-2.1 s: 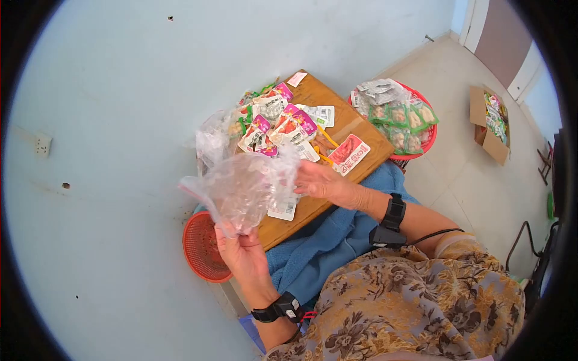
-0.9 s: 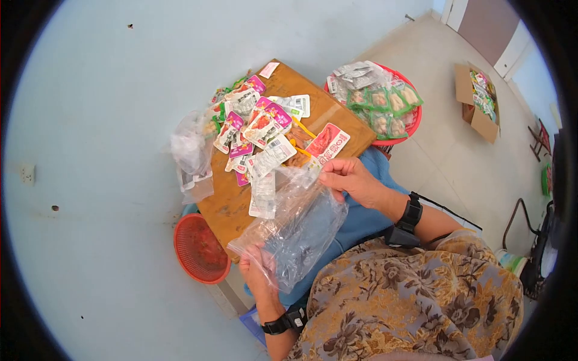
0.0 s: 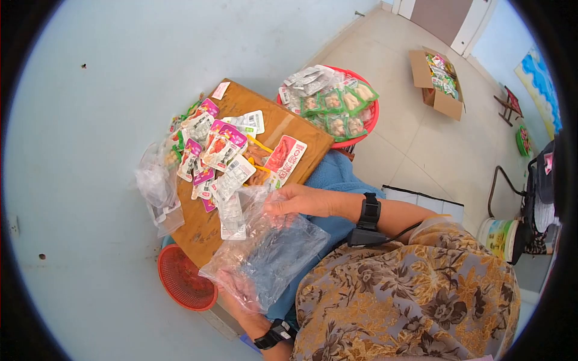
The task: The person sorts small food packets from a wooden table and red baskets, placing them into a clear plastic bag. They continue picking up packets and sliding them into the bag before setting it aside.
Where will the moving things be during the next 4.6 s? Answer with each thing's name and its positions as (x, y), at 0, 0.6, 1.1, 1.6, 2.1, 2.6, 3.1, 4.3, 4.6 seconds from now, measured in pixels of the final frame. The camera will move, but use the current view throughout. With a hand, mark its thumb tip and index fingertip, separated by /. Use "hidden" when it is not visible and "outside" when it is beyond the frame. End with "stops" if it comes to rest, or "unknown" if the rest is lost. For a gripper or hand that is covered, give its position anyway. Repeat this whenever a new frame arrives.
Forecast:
clear zip bag: (264, 255) (246, 264) (186, 291) (201, 274) (203, 271) (206, 266) (209, 263) (210, 260) (207, 256)
crumpled thin plastic bag: (255, 204) (250, 203) (258, 196) (248, 197) (183, 164) (185, 168) stops
white and magenta snack packet: (233, 178) (233, 178) (233, 178) (233, 178) (233, 178) (220, 181) (242, 187) (247, 250) (225, 258)
left hand: (217, 274)/(224, 269) (210, 294)/(213, 290) (174, 315)/(175, 312) (205, 280)/(201, 277) (220, 275)/(213, 271) (224, 271)/(221, 270) (224, 259)/(220, 258) (232, 251)/(227, 246) (233, 249)/(227, 244)
right hand: (265, 210)/(271, 219) (253, 199)/(258, 205) (260, 194)/(253, 180) (254, 206)/(243, 200) (229, 173)/(211, 160) (240, 173)/(236, 167) (245, 166)/(243, 171) (249, 243)/(242, 243) (232, 248)/(227, 252)

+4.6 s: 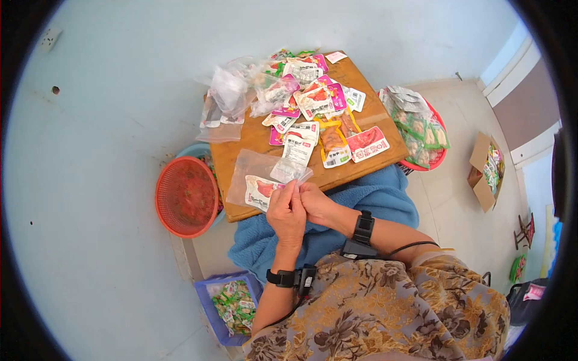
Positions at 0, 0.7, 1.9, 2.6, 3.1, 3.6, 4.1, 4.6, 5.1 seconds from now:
white and magenta snack packet: (267, 194) (252, 192) (255, 194) (258, 192) (257, 192) (253, 194) stops
white and magenta snack packet: (297, 151) (297, 151) (305, 148) (341, 184) (331, 192) (285, 184) (265, 172) stops
left hand: (296, 188)/(294, 180) (286, 188)/(283, 181) (281, 214)/(278, 212) (288, 195)/(283, 188) (286, 196)/(280, 188) (298, 196)/(292, 184) (299, 200)/(295, 191) (297, 204)/(294, 191) (296, 205)/(292, 191)
right hand: (286, 189)/(277, 189) (315, 177)/(308, 167) (316, 165)/(313, 157) (355, 194)/(346, 172) (345, 201)/(336, 185) (298, 195)/(289, 183) (276, 179)/(271, 170) (282, 180)/(278, 166) (285, 182)/(286, 168)

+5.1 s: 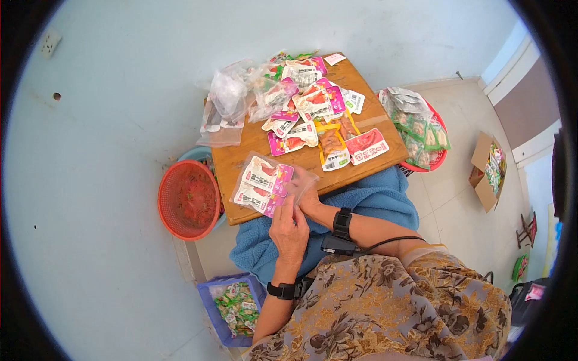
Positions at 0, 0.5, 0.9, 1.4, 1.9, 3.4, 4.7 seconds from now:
white and magenta snack packet: (319, 101) (319, 101) (319, 101) (319, 101) (350, 192) (251, 197) (250, 198)
left hand: (295, 208)/(290, 194) (294, 205)/(291, 193) (299, 209)/(291, 200) (300, 209)/(296, 209) (297, 209)/(294, 211) (296, 213)/(292, 214) (293, 214)/(289, 216)
right hand: (285, 184)/(286, 171) (306, 188)/(305, 189) (338, 105)/(352, 90) (332, 105)/(336, 99) (365, 182)/(362, 175) (273, 205)/(264, 198) (307, 143)/(302, 151)

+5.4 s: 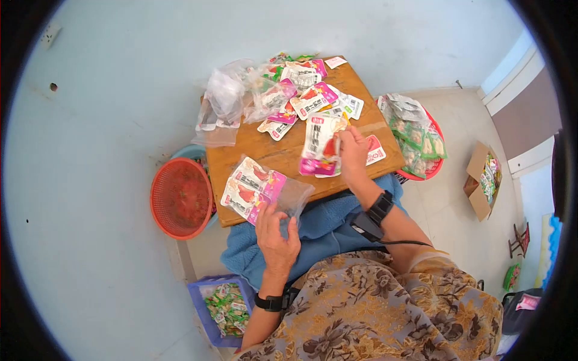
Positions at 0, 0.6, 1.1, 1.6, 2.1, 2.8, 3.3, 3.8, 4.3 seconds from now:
white and magenta snack packet: (322, 144) (347, 223) (361, 213) (342, 222) (314, 217) (271, 191) (262, 181) (262, 181) (258, 176)
left hand: (290, 219)/(284, 217) (313, 210)/(322, 217) (327, 213)/(323, 213) (300, 220)/(295, 214) (296, 215)/(295, 215) (296, 218)/(296, 212) (295, 219)/(295, 215) (295, 219)/(294, 214) (289, 222)/(288, 218)
right hand: (338, 132)/(333, 133) (345, 206)/(343, 208) (376, 210)/(366, 207) (356, 215)/(348, 217) (332, 214)/(318, 211) (288, 196)/(277, 189) (279, 186)/(283, 184) (282, 197)/(278, 192) (280, 200)/(270, 182)

